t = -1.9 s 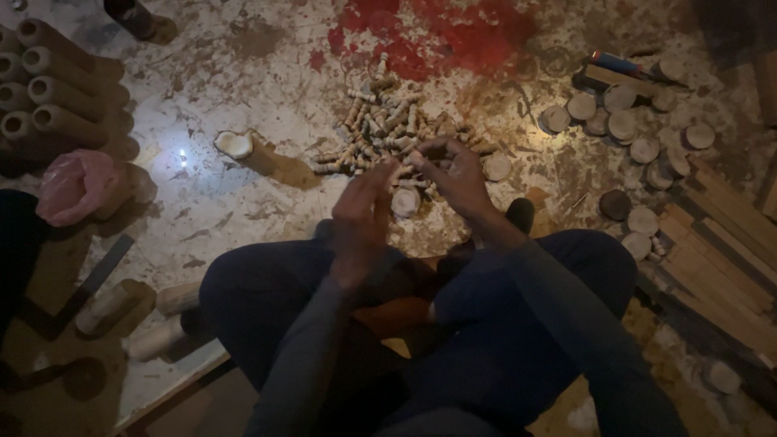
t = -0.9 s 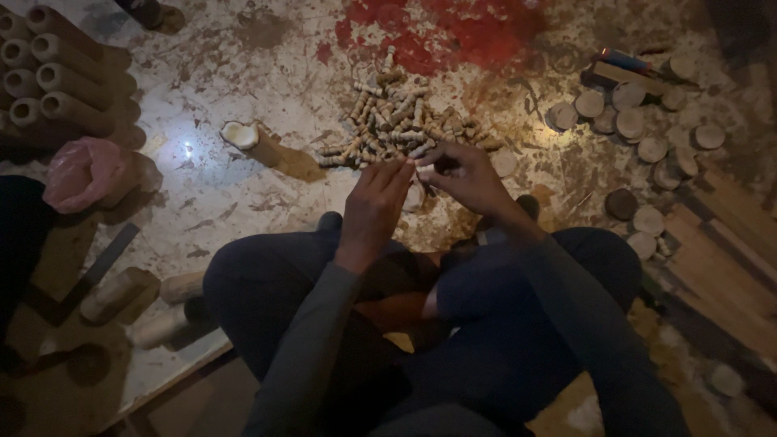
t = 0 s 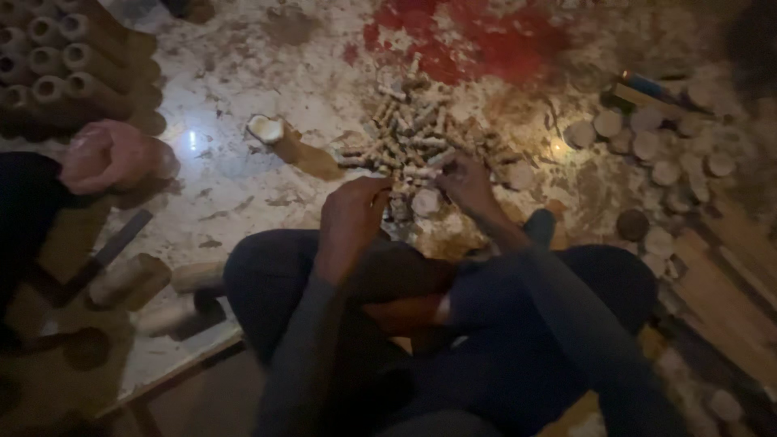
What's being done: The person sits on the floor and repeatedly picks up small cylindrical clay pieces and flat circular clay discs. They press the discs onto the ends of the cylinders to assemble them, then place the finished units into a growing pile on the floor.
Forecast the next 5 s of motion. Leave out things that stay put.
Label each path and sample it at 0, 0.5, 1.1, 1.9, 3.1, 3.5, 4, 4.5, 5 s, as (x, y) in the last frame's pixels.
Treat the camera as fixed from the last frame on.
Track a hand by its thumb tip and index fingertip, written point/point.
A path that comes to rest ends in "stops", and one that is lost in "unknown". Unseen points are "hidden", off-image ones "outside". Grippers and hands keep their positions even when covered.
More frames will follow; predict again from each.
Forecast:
reddish-brown sandpaper piece: (388, 194) (276, 158) (244, 179) (323, 198) (316, 192) (317, 184) (322, 183) (327, 178) (365, 157)
left hand: (387, 193)/(389, 182) (273, 160)/(269, 149) (242, 182)/(240, 167) (321, 203)/(316, 189) (316, 197)/(314, 181) (313, 195)/(314, 174) (319, 186)/(315, 175) (322, 182)/(320, 171) (362, 162)/(368, 145)
right hand: (430, 173)/(433, 166) (338, 144)/(347, 132) (374, 178)/(380, 165) (279, 38)/(276, 30) (312, 88)/(310, 66) (340, 105)/(337, 97) (383, 156)/(386, 155) (378, 173)/(382, 162) (426, 163)/(425, 146)

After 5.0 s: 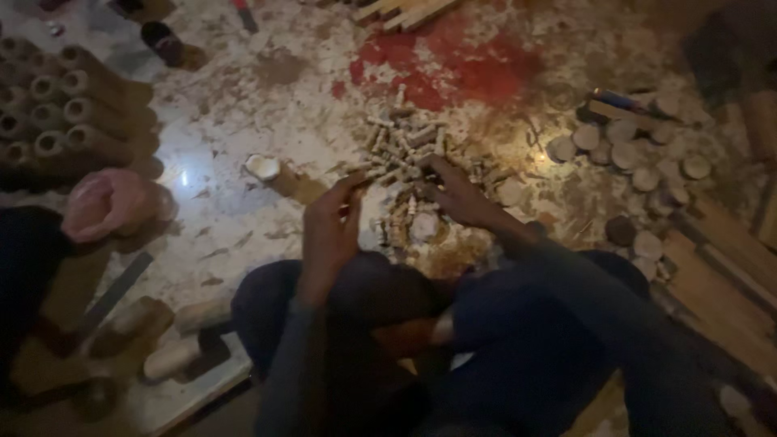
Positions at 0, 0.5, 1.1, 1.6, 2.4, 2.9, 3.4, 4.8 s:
reddish-brown sandpaper piece: (361, 185) (412, 173) (407, 174) (408, 178) (425, 174) (422, 176) (418, 178) (396, 177)
left hand: (358, 190)/(363, 173) (403, 186)/(408, 166) (406, 186)/(407, 165) (403, 187)/(407, 170) (404, 198)/(424, 166) (401, 206)/(421, 171) (403, 201)/(418, 170) (395, 181)/(393, 170)
right hand: (418, 185)/(417, 169) (429, 189)/(425, 172) (422, 193)/(421, 176) (423, 193)/(422, 181) (430, 176)/(414, 174) (429, 180)/(422, 187) (422, 193)/(416, 173) (429, 183)/(424, 167)

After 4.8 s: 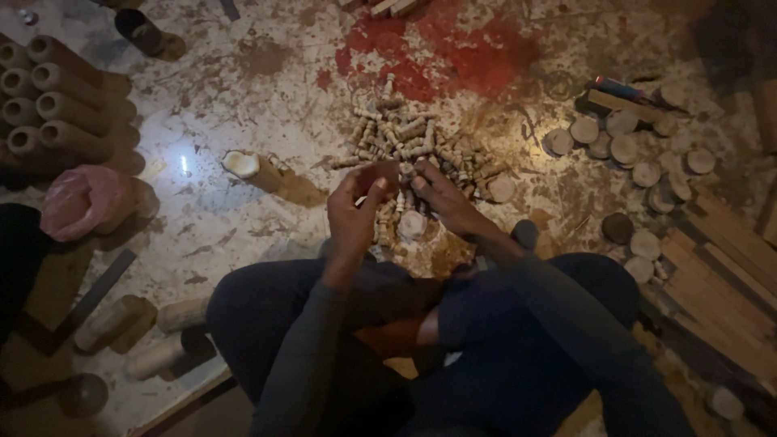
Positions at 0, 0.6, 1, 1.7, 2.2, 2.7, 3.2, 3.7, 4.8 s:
reddish-brown sandpaper piece: (382, 175) (395, 178) (389, 174) (391, 171) (388, 169) (392, 169) (396, 172) (408, 173) (398, 169)
left hand: (381, 179)/(380, 167) (394, 185)/(395, 159) (382, 181)/(380, 160) (387, 190)/(390, 170) (382, 179)/(390, 164) (381, 180)/(391, 167) (388, 181)/(398, 162) (391, 190)/(401, 168) (395, 183)/(397, 160)
right hand: (419, 179)/(415, 161) (411, 196)/(411, 180) (420, 183)/(418, 165) (412, 193)/(411, 172) (411, 188)/(410, 178) (412, 189)/(403, 192) (413, 181)/(418, 194) (418, 177)/(411, 168) (426, 174)/(415, 170)

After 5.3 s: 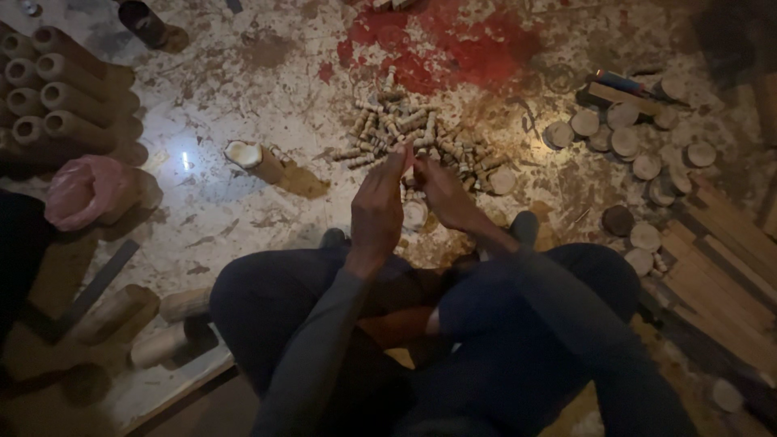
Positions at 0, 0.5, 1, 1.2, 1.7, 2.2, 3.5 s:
small ridged cylinder: (415, 164) (417, 164) (411, 167) (411, 166) (429, 158) (433, 161) (425, 175)
left hand: (395, 177)/(398, 150) (396, 179)/(403, 149) (391, 178)/(401, 151) (387, 178)/(397, 153) (389, 190)/(404, 159) (371, 180)/(386, 145) (393, 190)/(412, 157)
right hand: (423, 171)/(413, 172) (421, 163)/(407, 168) (414, 174)/(400, 163) (420, 167)/(412, 176) (440, 149)/(433, 171) (440, 146)/(421, 167) (419, 185)/(411, 164)

